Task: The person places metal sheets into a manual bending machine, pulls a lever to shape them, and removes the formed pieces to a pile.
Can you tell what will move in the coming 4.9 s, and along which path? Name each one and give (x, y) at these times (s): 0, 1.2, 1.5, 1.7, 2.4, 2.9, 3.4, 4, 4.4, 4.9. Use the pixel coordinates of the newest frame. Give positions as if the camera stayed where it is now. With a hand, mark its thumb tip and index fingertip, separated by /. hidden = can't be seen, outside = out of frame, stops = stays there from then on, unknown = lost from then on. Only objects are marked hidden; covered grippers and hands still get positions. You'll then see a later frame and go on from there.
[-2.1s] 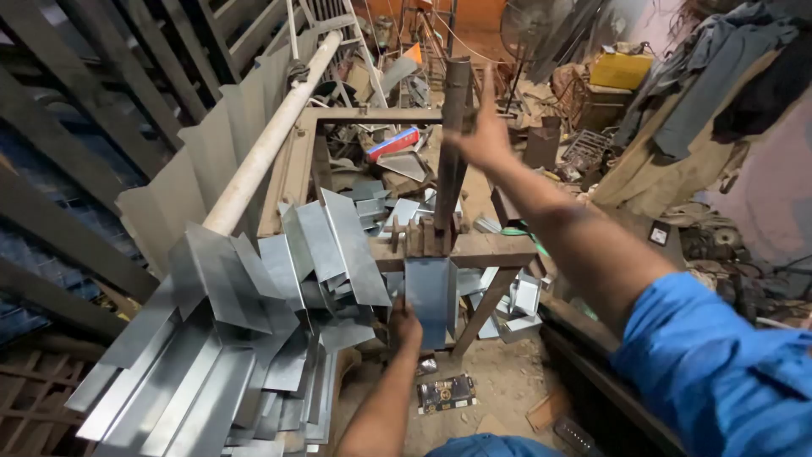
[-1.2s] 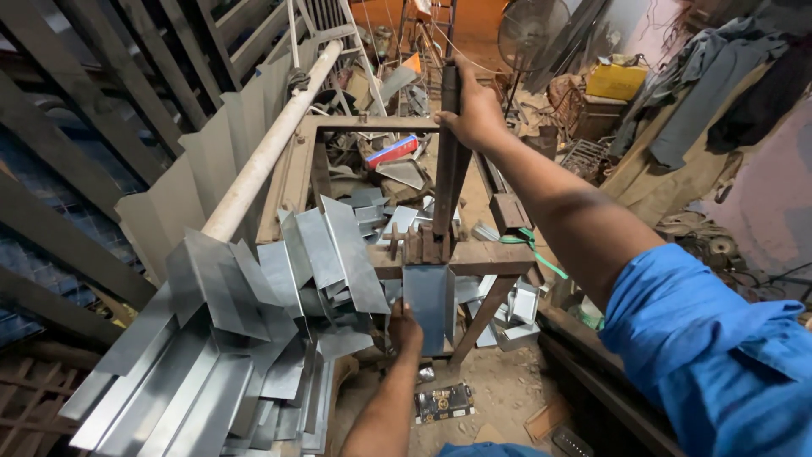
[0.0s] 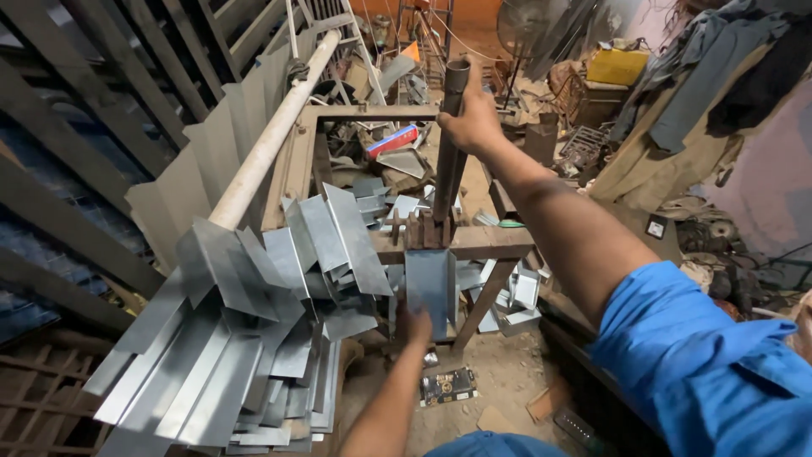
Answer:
rusty pipe lever handle: (449, 142) (477, 224) (471, 270) (474, 269) (462, 209) (459, 203) (454, 202) (447, 160) (443, 153) (448, 164)
galvanized sheet metal channel: (429, 294) (448, 331) (448, 331) (448, 331) (436, 301) (435, 301) (433, 295) (436, 290) (438, 290) (442, 340)
left hand: (423, 299)/(405, 288) (515, 200)/(519, 206) (505, 270)/(510, 261) (510, 267)/(515, 256) (442, 338)/(409, 320) (438, 324)/(415, 322) (436, 319)/(427, 322) (430, 308)/(440, 314) (433, 306)/(442, 312) (432, 377)/(444, 371)
right hand: (445, 118)/(474, 54) (471, 210)/(478, 193) (462, 264)/(472, 235) (468, 270)/(470, 248) (456, 181)/(460, 185) (453, 170)/(457, 173) (445, 173)/(446, 176) (429, 115)/(457, 96) (429, 105)/(471, 48) (439, 124)/(454, 101)

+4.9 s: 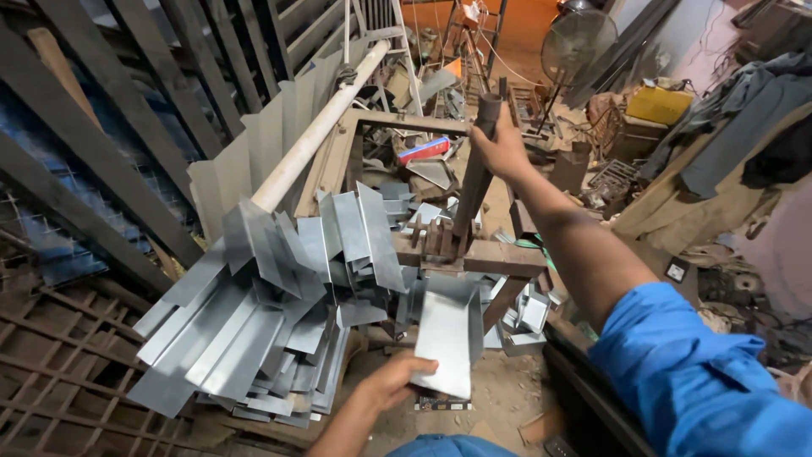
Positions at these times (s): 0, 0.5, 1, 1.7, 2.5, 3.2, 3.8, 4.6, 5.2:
rusty pipe lever handle: (476, 169) (477, 244) (471, 263) (465, 280) (470, 274) (473, 151) (473, 143) stops
galvanized sheet metal channel: (448, 334) (411, 274) (417, 270) (435, 328) (450, 359) (440, 322) (446, 313) (449, 305) (452, 306)
left hand: (435, 364)/(446, 361) (406, 328)/(405, 319) (419, 322)/(415, 318) (345, 306)/(404, 323) (427, 343)/(438, 352) (420, 338)/(424, 326) (427, 325)/(427, 316) (431, 305)/(427, 304) (433, 307)/(429, 307)
right hand: (472, 130)/(488, 111) (465, 233)/(466, 229) (454, 275)/(457, 258) (450, 295)/(442, 286) (462, 302)/(450, 290) (479, 135)/(505, 73) (468, 148)/(488, 81) (472, 147)/(489, 87) (473, 146)/(488, 88)

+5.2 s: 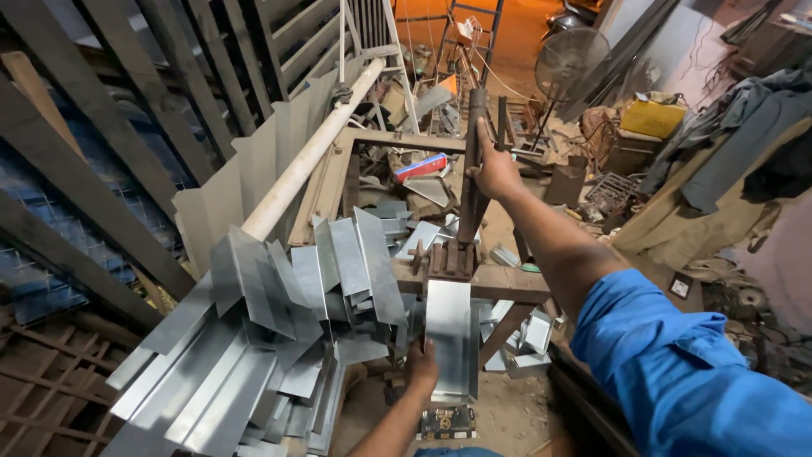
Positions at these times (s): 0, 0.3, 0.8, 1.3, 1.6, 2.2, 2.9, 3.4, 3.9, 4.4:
galvanized sheet metal channel: (450, 339) (450, 338) (447, 332) (449, 325) (447, 322) stops
left hand: (430, 341)/(427, 341) (430, 338)/(427, 335) (429, 329)/(430, 332) (430, 318)/(429, 319) (428, 317)/(426, 313) (427, 316)/(425, 316) (424, 313)/(422, 306) (425, 311)/(421, 303) (424, 312)/(422, 309) (433, 327)/(419, 321)
right hand: (469, 175)/(483, 118) (469, 175)/(483, 118) (469, 176)/(483, 119) (469, 179)/(484, 121) (472, 180)/(487, 121) (471, 182)/(488, 124) (472, 185)/(502, 121) (471, 191)/(508, 123) (471, 169)/(517, 98) (467, 139)/(485, 109)

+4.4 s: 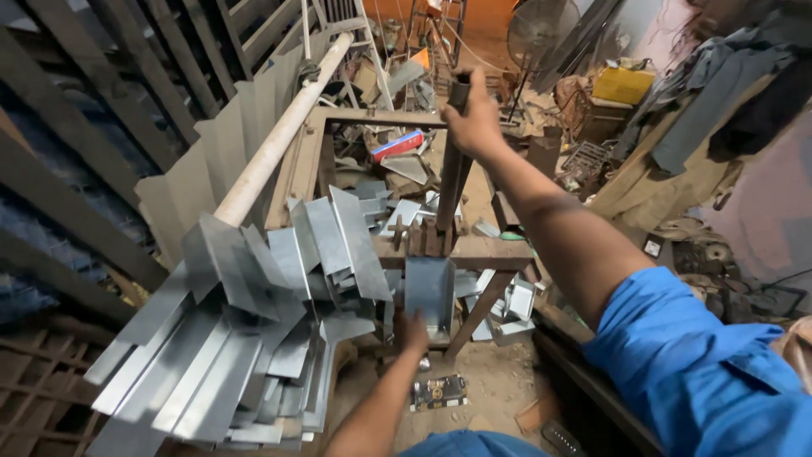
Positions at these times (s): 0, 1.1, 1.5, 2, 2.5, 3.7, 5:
rusty pipe lever handle: (452, 155) (469, 223) (469, 226) (470, 228) (472, 233) (464, 167) (473, 288)
galvanized sheet metal channel: (429, 300) (440, 319) (440, 319) (440, 319) (433, 308) (438, 300) (513, 371)
left hand: (421, 304)/(407, 299) (518, 205)/(513, 191) (498, 216)/(504, 207) (509, 229)/(519, 218) (527, 235)/(504, 230) (508, 100)/(500, 110) (523, 321)/(502, 305)
right hand: (443, 109)/(459, 77) (488, 210)/(472, 215) (484, 221)/(469, 223) (489, 228)/(479, 219) (423, 360)/(422, 320) (437, 337)/(428, 327) (501, 436)/(501, 420)

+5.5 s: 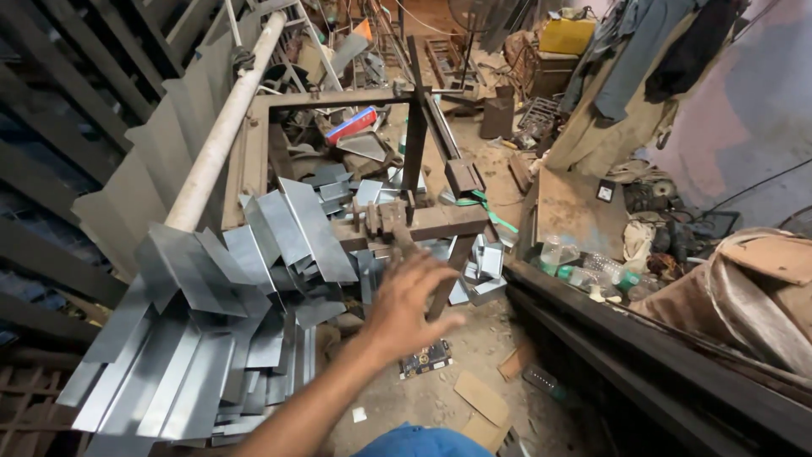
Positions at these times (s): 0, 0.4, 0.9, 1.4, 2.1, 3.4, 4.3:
left hand: (464, 323)/(455, 275) (490, 410)/(493, 350) (481, 414)/(485, 358) (472, 407)/(478, 357) outside/(416, 428) (196, 340)/(184, 323) (177, 267)/(125, 274)
right hand: (489, 440)/(496, 417) (509, 423)/(520, 379) (491, 337)/(501, 311) (476, 448)/(477, 429) (400, 388)/(398, 373) (289, 289)/(299, 248) (409, 424)/(414, 391)

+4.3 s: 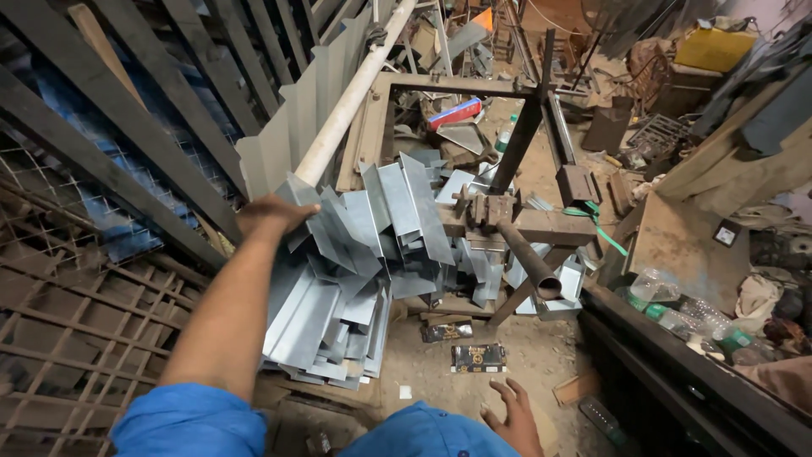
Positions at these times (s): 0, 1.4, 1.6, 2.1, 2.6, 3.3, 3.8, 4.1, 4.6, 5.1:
rusty pipe lever handle: (528, 260) (528, 260) (528, 260) (528, 260) (528, 260) (528, 260) (528, 260) (528, 260) (528, 260) (536, 222)
galvanized sheet metal channel: (312, 223) (317, 228) (315, 229) (313, 218) (300, 206) (477, 301) (495, 337) (500, 346) (490, 323) (494, 318)
left hand: (320, 210)/(277, 207) (305, 205)/(293, 209) (303, 205)/(298, 204) (283, 203)/(284, 202) (268, 186)/(273, 184) (468, 287)/(468, 273) (467, 325)/(457, 316) (470, 339)/(477, 342) (468, 320)/(476, 327) (480, 325)/(480, 323)
right hand: (484, 411)/(494, 381) (450, 353)/(453, 318) (451, 352)/(454, 317) (453, 355)/(456, 320) (451, 354)/(453, 319) (478, 333)/(481, 292) (528, 353)/(495, 351) (534, 358)/(499, 352) (533, 331)/(544, 303) (554, 240)/(551, 207)

